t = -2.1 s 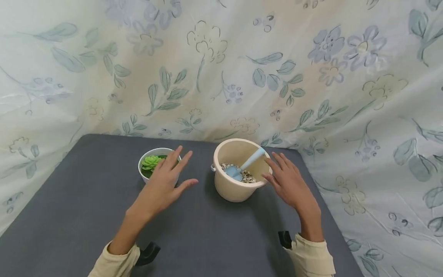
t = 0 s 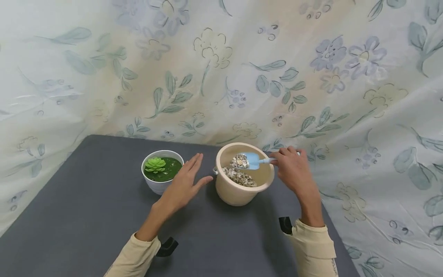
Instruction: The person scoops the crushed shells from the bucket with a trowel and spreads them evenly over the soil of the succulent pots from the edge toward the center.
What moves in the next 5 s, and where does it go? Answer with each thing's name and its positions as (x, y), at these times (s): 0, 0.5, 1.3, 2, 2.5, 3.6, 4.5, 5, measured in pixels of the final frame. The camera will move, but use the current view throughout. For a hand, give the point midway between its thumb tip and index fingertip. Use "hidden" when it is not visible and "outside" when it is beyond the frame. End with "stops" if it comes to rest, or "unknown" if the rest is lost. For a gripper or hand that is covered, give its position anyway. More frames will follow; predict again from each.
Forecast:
light blue plastic trowel: (260, 162) (239, 156) (224, 159) (207, 159) (195, 158) (174, 159) (168, 155) (169, 153)
left hand: (208, 167) (168, 165) (163, 167) (157, 169) (153, 171) (151, 170) stops
right hand: (273, 160) (252, 155) (237, 157) (220, 156) (209, 155) (186, 155) (181, 150) (182, 148)

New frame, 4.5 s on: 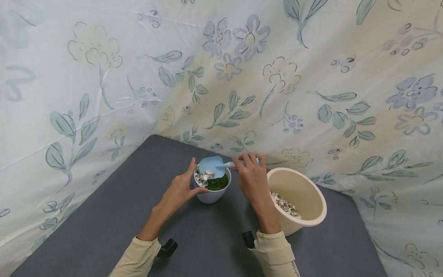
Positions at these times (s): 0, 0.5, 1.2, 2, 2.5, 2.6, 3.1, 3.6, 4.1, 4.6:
light blue plastic trowel: (224, 165) (226, 164) (273, 168) (310, 196) (300, 194) (300, 193) (297, 197) (294, 197) (299, 195) (311, 194)
left hand: (201, 175) (202, 175) (208, 176) (258, 179) (284, 198) (283, 198) (284, 200) (284, 201) (283, 200) (282, 197)
right hand: (235, 163) (238, 161) (290, 171) (323, 197) (312, 192) (311, 191) (309, 196) (305, 197) (312, 196) (328, 196)

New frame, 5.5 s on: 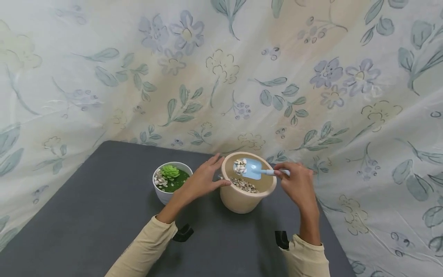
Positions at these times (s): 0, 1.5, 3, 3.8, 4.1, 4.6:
light blue plastic trowel: (262, 172) (245, 168) (233, 170) (226, 171) (222, 171) (213, 170)
left hand: (229, 170) (214, 170) (206, 171) (201, 171) (197, 171) (190, 171)
right hand: (277, 170) (259, 167) (247, 168) (238, 169) (235, 169) (227, 167)

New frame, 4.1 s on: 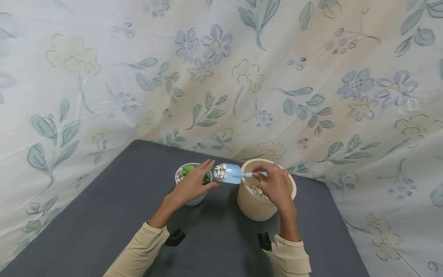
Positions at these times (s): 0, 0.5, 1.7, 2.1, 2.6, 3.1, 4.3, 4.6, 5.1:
light blue plastic trowel: (242, 175) (233, 173) (221, 173) (216, 174) (209, 174) (203, 172) (236, 163) (273, 165) (278, 175)
left hand: (217, 174) (211, 172) (196, 174) (192, 174) (188, 176) (188, 177) (186, 174) (199, 168) (248, 177)
right hand: (254, 174) (247, 171) (234, 171) (227, 171) (219, 170) (213, 167) (250, 164) (287, 169) (287, 175)

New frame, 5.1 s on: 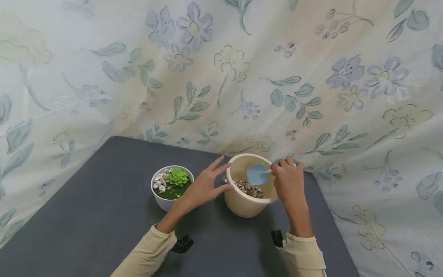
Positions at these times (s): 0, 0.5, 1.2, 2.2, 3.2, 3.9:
light blue plastic trowel: (266, 172) (258, 182) (254, 183) (271, 178) (261, 174) (249, 173)
left hand: (233, 176) (241, 186) (242, 187) (240, 187) (222, 177) (212, 175)
right hand: (274, 172) (267, 179) (263, 183) (285, 179) (277, 176) (264, 173)

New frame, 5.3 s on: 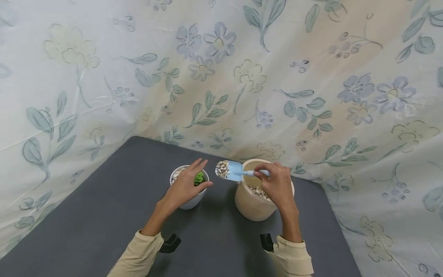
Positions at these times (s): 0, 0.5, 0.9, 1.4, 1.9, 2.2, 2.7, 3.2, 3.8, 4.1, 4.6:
light blue plastic trowel: (244, 172) (237, 174) (231, 173) (221, 172) (211, 174) (207, 174) (202, 173) (202, 165) (209, 162) (236, 165) (284, 173)
left hand: (210, 172) (203, 175) (196, 175) (189, 177) (184, 179) (183, 180) (182, 181) (181, 181) (181, 182) (178, 181) (200, 173)
right hand: (256, 172) (251, 172) (243, 172) (234, 171) (223, 172) (218, 171) (211, 170) (213, 165) (222, 163) (251, 168) (300, 178)

